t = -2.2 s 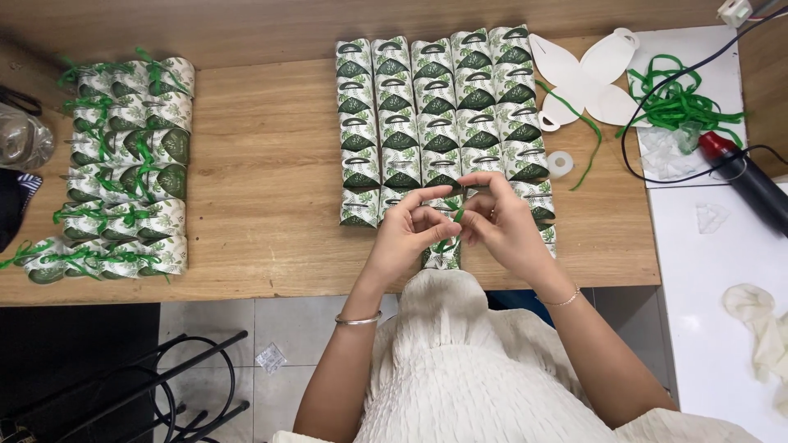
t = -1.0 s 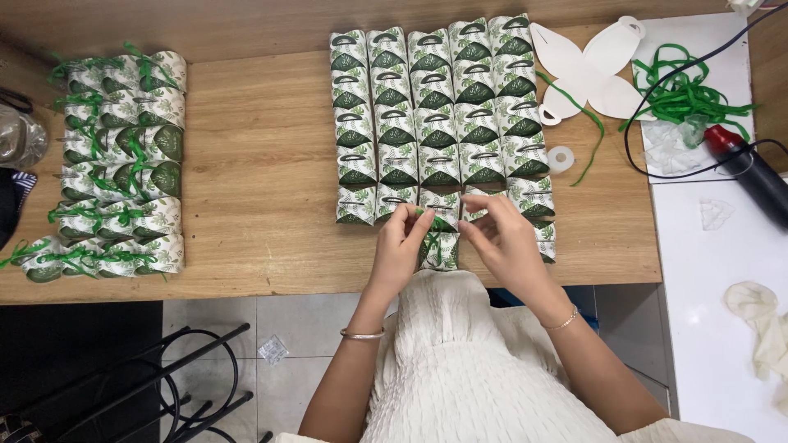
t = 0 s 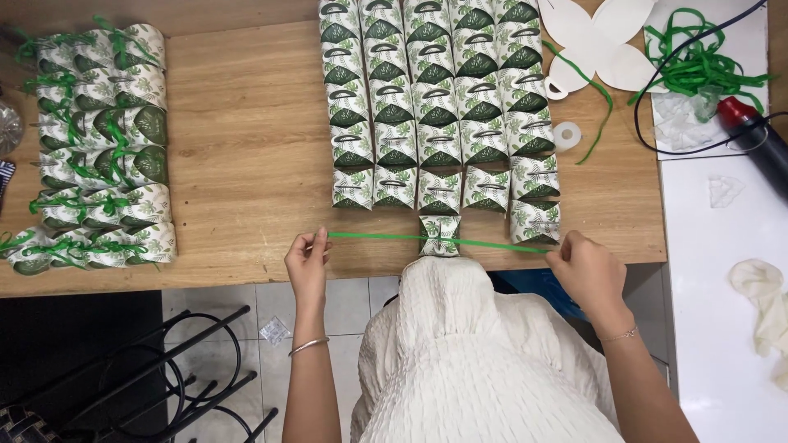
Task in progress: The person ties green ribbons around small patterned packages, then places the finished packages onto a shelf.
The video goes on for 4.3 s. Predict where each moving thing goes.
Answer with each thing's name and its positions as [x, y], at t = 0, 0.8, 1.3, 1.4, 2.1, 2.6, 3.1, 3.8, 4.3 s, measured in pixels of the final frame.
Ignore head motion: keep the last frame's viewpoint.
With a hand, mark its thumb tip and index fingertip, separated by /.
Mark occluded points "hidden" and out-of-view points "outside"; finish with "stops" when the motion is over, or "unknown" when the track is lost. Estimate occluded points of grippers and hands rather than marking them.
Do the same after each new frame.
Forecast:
green and white patterned package: [440, 235] [434, 232] [443, 232] [441, 232] [426, 241] [427, 245] [432, 244] [430, 243] [431, 235]
green ribbon: [440, 240] [432, 234] [441, 234] [440, 232] [423, 240] [430, 228] [430, 225] [433, 232] [436, 222]
left hand: [322, 230]/[327, 239] [415, 249]/[406, 222] [424, 241]/[414, 243] [422, 240]/[418, 246] [398, 229]/[391, 247] [416, 232]/[421, 220] [431, 235]/[429, 207] [427, 228]/[426, 221] [428, 222]/[430, 228]
right hand: [552, 256]/[566, 262] [463, 246]/[470, 226] [456, 230]/[465, 230] [453, 228]/[460, 227] [455, 237]/[458, 246] [439, 226]/[428, 215] [442, 227]/[441, 216] [434, 237]/[440, 215] [440, 232]/[449, 227]

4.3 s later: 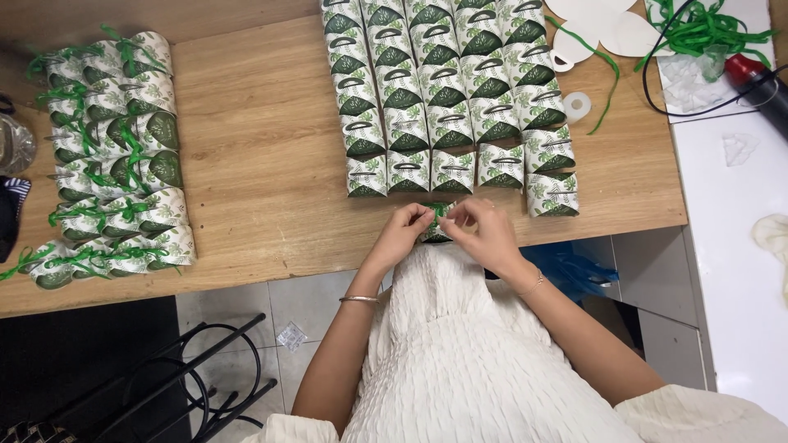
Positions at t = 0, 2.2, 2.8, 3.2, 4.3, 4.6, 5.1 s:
green and white patterned package: [436, 225] outside outside outside hidden hidden hidden
green ribbon: [440, 212] hidden outside hidden hidden hidden hidden
green ribbon with frayed end: hidden hidden hidden hidden hidden outside [771, 198]

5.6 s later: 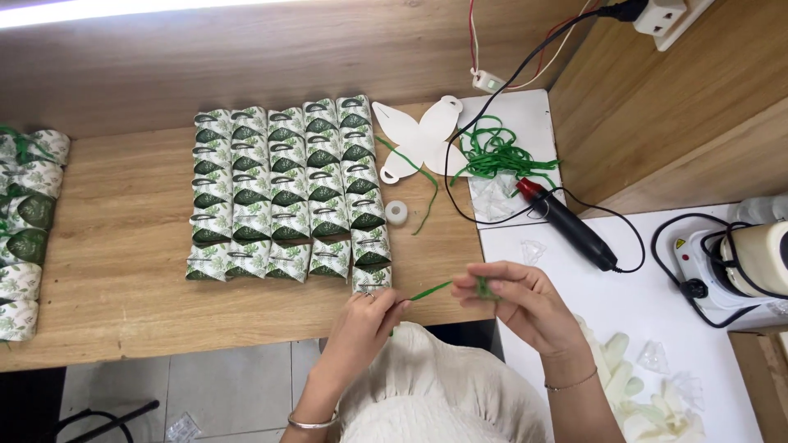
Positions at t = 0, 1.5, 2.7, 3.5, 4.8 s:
green ribbon with frayed end: [446, 287] [447, 267] [521, 286] [566, 281] [566, 281]
green ribbon: hidden hidden hidden [529, 155] [420, 298]
left hand: [405, 305]/[399, 305] [381, 289]/[379, 276] [442, 270]/[439, 255] [382, 295]/[382, 284] [430, 308]/[437, 313]
right hand: [495, 281]/[473, 269] [396, 277]/[394, 272] [524, 285]/[520, 279] [541, 161]/[533, 156] [429, 285]/[417, 277]

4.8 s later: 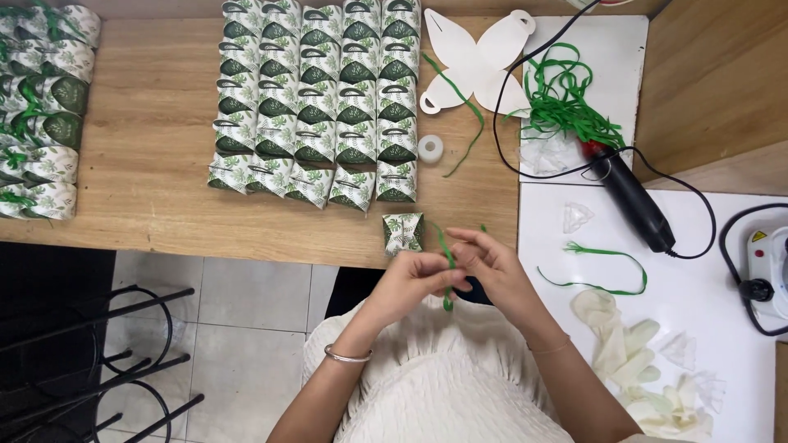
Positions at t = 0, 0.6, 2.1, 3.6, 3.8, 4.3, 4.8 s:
green ribbon: [448, 261] [445, 249] [409, 233] [407, 226] [408, 222] [402, 234] [412, 235]
left hand: [458, 274]/[464, 279] [383, 242]/[383, 239] [362, 207]/[356, 200] [404, 214]/[387, 180] [404, 213]/[381, 182] [399, 222]/[378, 190] [406, 228]/[395, 205]
right hand: [461, 250]/[449, 239] [445, 223]/[446, 223] [456, 235]/[439, 228] [419, 229]/[403, 202] [411, 242]/[409, 197] [421, 234]/[398, 213] [421, 226]/[418, 225]

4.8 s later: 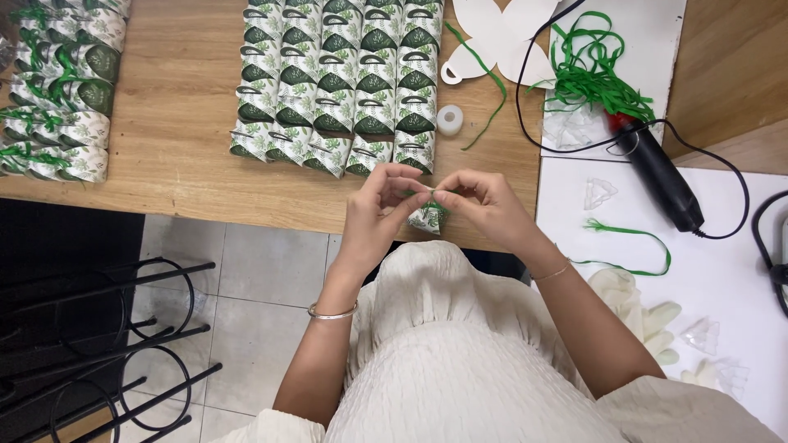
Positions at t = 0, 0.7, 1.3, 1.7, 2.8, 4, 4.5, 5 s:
green ribbon: [431, 206] [428, 208] [435, 207] [434, 210] [422, 213] [417, 215] [423, 216] [424, 218]
left hand: [425, 198]/[415, 174] [351, 192]/[336, 183] [316, 202]/[306, 206] [385, 214]/[373, 197] [410, 206]/[418, 200] [413, 216]/[411, 211] [412, 220]/[410, 218] [407, 217]/[406, 209]
right hand: [440, 197]/[437, 197] [517, 216]/[518, 220] [552, 212]/[557, 221] [492, 218]/[498, 198] [437, 200]/[429, 196] [428, 223]/[415, 210] [436, 213]/[435, 204] [448, 220]/[447, 221]

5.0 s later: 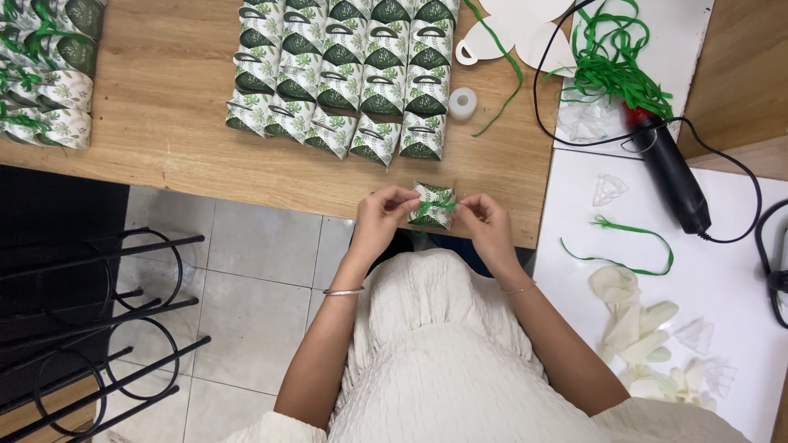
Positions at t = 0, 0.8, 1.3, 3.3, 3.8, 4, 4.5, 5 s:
green and white patterned package: [432, 206] [427, 212] [192, 87] outside stops
green ribbon: [432, 206] [434, 208] [201, 88] outside stops
green ribbon: hidden hidden hidden hidden [680, 31] [683, 21] [547, 15] [379, 125]
left hand: [416, 204]/[416, 196] [418, 213]/[415, 204] [169, 78]/[164, 70] [565, 57]/[578, 41] [646, 42]/[667, 34] [653, 24]/[667, 18] [517, 45]/[511, 40] [363, 139]/[360, 135]
right hand: [458, 208]/[457, 210] [477, 210]/[476, 213] [292, 203]/[289, 194] unknown

